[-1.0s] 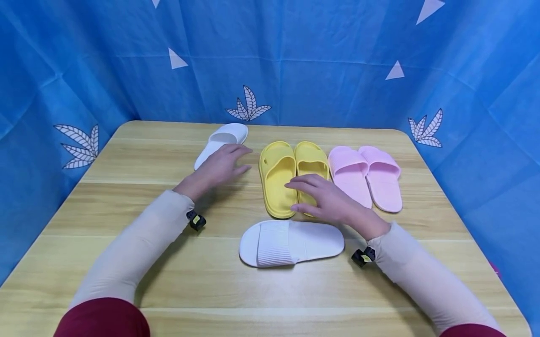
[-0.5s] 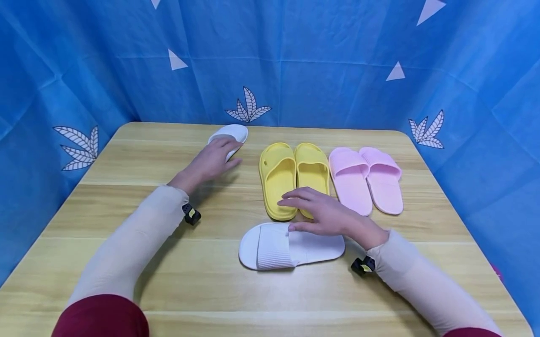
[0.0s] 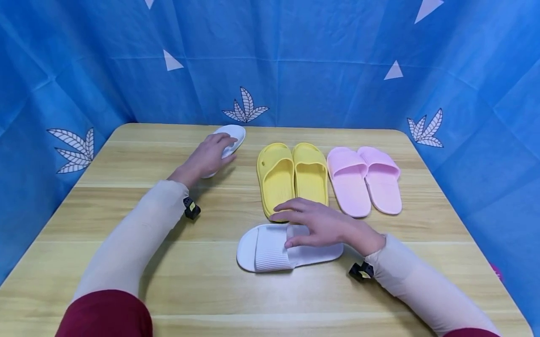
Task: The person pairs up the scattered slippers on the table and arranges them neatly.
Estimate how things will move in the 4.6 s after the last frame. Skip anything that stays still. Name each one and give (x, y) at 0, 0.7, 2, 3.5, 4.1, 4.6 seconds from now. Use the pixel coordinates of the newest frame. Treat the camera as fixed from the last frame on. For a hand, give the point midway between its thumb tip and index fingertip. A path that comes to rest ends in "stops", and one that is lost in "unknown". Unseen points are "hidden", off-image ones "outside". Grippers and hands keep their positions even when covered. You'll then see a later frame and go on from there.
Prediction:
white slipper: (219, 150) (219, 150) (218, 152) (213, 161) (205, 164) (198, 166)
white slipper: (289, 246) (289, 246) (288, 248) (286, 248) (277, 242) (268, 234)
left hand: (232, 148) (232, 140) (231, 142) (229, 155) (221, 157) (213, 157)
right hand: (276, 234) (270, 260) (272, 264) (271, 263) (260, 254) (247, 240)

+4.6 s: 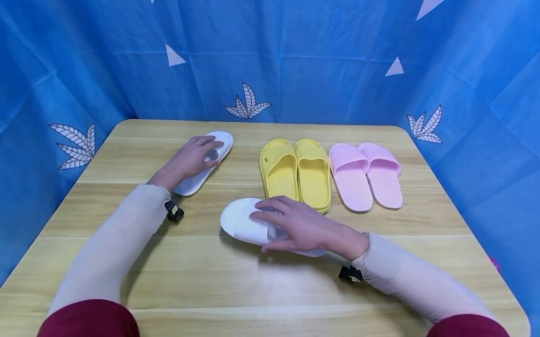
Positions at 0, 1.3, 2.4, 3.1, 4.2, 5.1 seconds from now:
white slipper: (202, 162) (192, 165) (188, 168) (189, 171) (199, 175) (203, 173)
white slipper: (273, 227) (254, 196) (246, 179) (240, 175) stops
left hand: (216, 153) (205, 154) (200, 156) (201, 158) (211, 160) (215, 158)
right hand: (253, 234) (232, 184) (225, 163) (219, 159) (225, 160) (225, 158)

